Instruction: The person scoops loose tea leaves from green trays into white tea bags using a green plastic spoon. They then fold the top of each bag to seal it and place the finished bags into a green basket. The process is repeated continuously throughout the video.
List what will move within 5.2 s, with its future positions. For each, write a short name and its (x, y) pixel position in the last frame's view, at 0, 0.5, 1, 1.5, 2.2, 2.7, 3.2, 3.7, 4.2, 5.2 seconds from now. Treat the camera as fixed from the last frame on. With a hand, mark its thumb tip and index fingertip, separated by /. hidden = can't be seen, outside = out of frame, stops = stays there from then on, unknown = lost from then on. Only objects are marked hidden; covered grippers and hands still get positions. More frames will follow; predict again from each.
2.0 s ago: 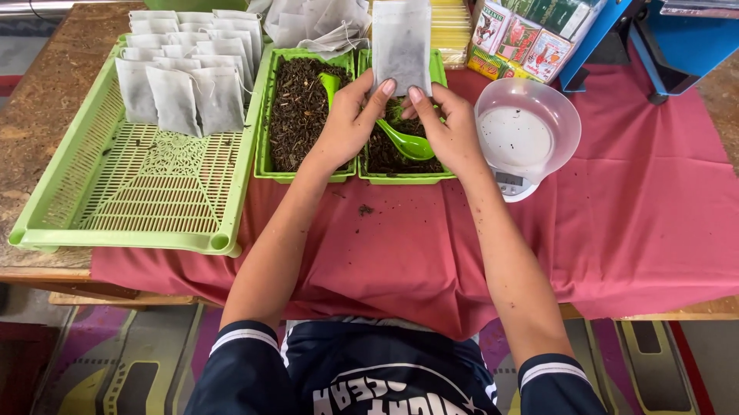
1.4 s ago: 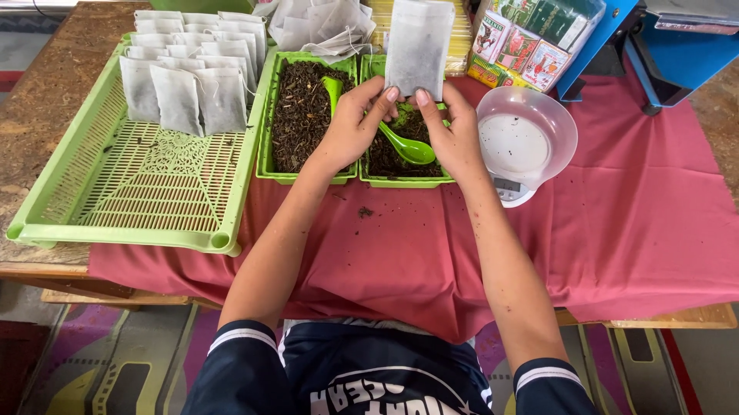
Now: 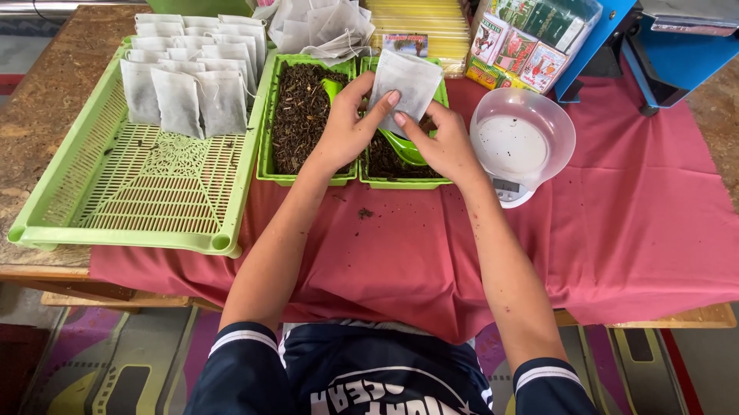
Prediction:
filled white tea bag: (404, 90) (413, 90) (414, 74) (407, 64) (400, 73) (393, 70) (415, 78) (414, 80) (415, 74) (402, 82)
left hand: (396, 93)/(384, 104) (399, 105)/(391, 78) (388, 86)/(386, 78) (393, 91)/(392, 81) (404, 101)/(413, 92) (389, 93)/(397, 77) (404, 105)/(393, 89) (408, 112)/(397, 91) (408, 114)/(400, 89) (390, 94)/(382, 78)
right hand: (398, 116)/(397, 103) (411, 107)/(421, 98) (415, 101)/(427, 94) (404, 108)/(405, 91) (403, 113)/(416, 73) (404, 111)/(412, 103) (405, 114)/(422, 107) (404, 122)/(421, 112) (399, 121)/(415, 113) (404, 116)/(419, 115)

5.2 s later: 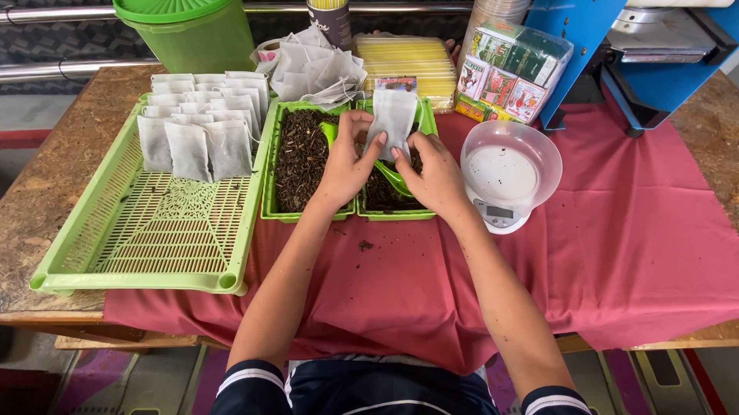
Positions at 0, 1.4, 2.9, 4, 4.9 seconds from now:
filled white tea bag: (391, 122) (407, 117) (383, 102) (388, 122) (382, 109)
left hand: (381, 134)/(373, 120) (391, 135)/(389, 134) (388, 133)/(384, 125) (367, 124)/(371, 111) (370, 128)/(370, 115)
right hand: (396, 152)/(409, 150) (395, 148)/(411, 147) (390, 153)/(392, 137) (402, 142)/(408, 155) (400, 155)/(408, 161)

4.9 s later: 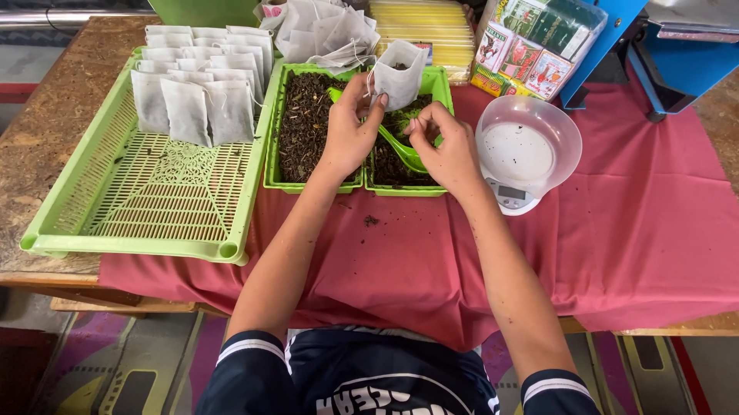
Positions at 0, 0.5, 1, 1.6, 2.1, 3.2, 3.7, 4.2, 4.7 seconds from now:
filled white tea bag: (398, 76) (401, 78) (401, 80) (403, 84) (409, 89) (135, 105) (143, 108) (136, 105) (145, 108)
left hand: (384, 96)/(385, 82) (384, 98)/(387, 86) (386, 100)/(389, 90) (385, 101)/(393, 92) (392, 105)/(402, 94) (182, 131)/(156, 128) (141, 127)/(134, 115) (138, 121)/(136, 119) (151, 125)/(143, 116)
right hand: (414, 127)/(424, 134) (413, 132)/(418, 136) (409, 126)/(418, 121) (408, 123)/(416, 87) (411, 117)/(422, 120) (171, 90)/(192, 89) (195, 98)/(189, 96) (168, 101)/(167, 94) (177, 102)/(180, 97)

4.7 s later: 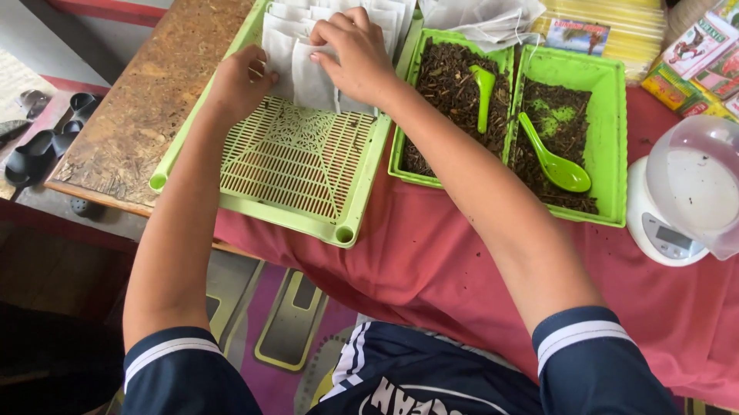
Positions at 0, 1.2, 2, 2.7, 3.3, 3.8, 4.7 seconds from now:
filled white tea bag: (278, 60) (314, 83) (286, 69) stops
white drawstring tea bag: hidden hidden hidden (606, 22) (631, 82) (618, 78) (611, 99)
left hand: (272, 77)/(267, 65) (336, 77)/(340, 64) outside outside (681, 27)/(682, 1) (608, 48)/(609, 24) (623, 93)/(623, 83)
right hand: (310, 58)/(315, 52) (552, 124)/(565, 104) (557, 123)/(565, 124) (580, 107)/(653, 54) (652, 88)/(650, 96) (666, 88)/(659, 82) (646, 90)/(642, 90)

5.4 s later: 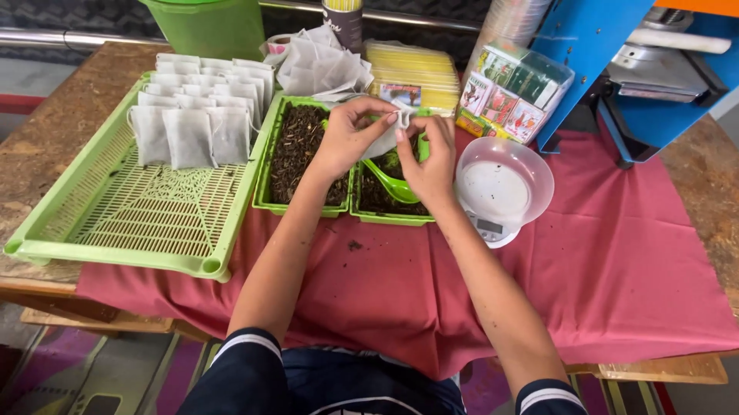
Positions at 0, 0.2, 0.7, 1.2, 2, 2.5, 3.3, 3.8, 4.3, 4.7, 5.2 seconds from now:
white drawstring tea bag: (386, 135) (389, 138) (381, 136) (383, 144) (383, 140) (380, 139) (382, 142) (389, 140) (388, 139) (370, 123) (365, 126)
green plastic spoon: (393, 184) (393, 184) (393, 184) (393, 184) (393, 184) (393, 184) (393, 184) (393, 184) (393, 184) (393, 184) (377, 170)
left hand: (399, 116)/(399, 106) (394, 117)/(400, 110) (377, 120)/(374, 95) (382, 125)/(382, 119) (371, 117)/(371, 119) (367, 117)/(364, 114) (370, 120)/(375, 118) (370, 120)/(371, 119) (372, 122)/(375, 120) (355, 110)/(359, 105) (348, 108)/(355, 101)
right hand: (397, 129)/(406, 135) (408, 122)/(410, 131) (399, 129)/(404, 135) (398, 130)/(403, 136) (401, 126)/(410, 137) (398, 128)/(408, 138) (403, 128)/(408, 139) (413, 126)/(413, 127) (410, 128)/(410, 132) (411, 128)/(410, 131) (373, 175)/(376, 163)

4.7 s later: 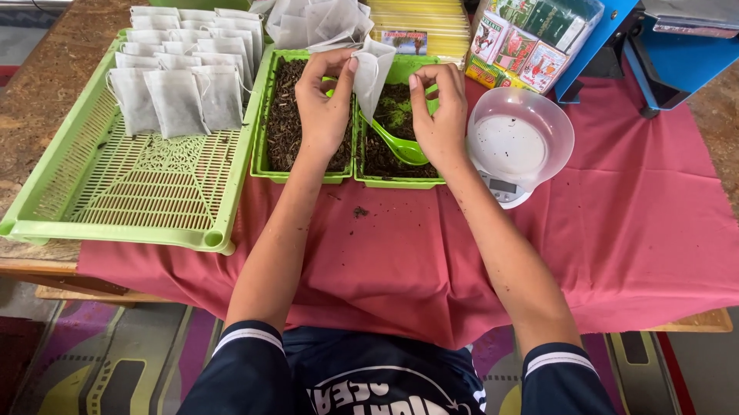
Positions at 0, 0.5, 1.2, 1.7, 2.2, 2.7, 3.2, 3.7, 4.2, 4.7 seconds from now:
white drawstring tea bag: (371, 75) (365, 79) (360, 74) (363, 74) (362, 73) (359, 75) (367, 92) (375, 103) stops
green plastic spoon: (401, 146) (380, 129) (381, 116) (388, 126) (388, 133) (392, 132) (421, 97) (430, 89) (414, 83) (416, 83)
left hand: (354, 61)/(358, 55) (346, 59)/(354, 50) (341, 59)/(349, 45) (344, 59)/(353, 47) (345, 60)/(354, 47) (338, 59)/(348, 51) (359, 85)/(365, 81) (377, 97)/(386, 90) (376, 93)/(390, 84) (380, 99)/(386, 73)
right hand: (416, 79)/(416, 83) (375, 135)/(378, 122) (388, 115)/(389, 109) (382, 115)/(397, 101) (393, 115)/(389, 98) (394, 108)/(397, 98) (447, 69)/(448, 74) (466, 69)/(472, 69) (436, 69)/(448, 63) (434, 70)/(446, 64)

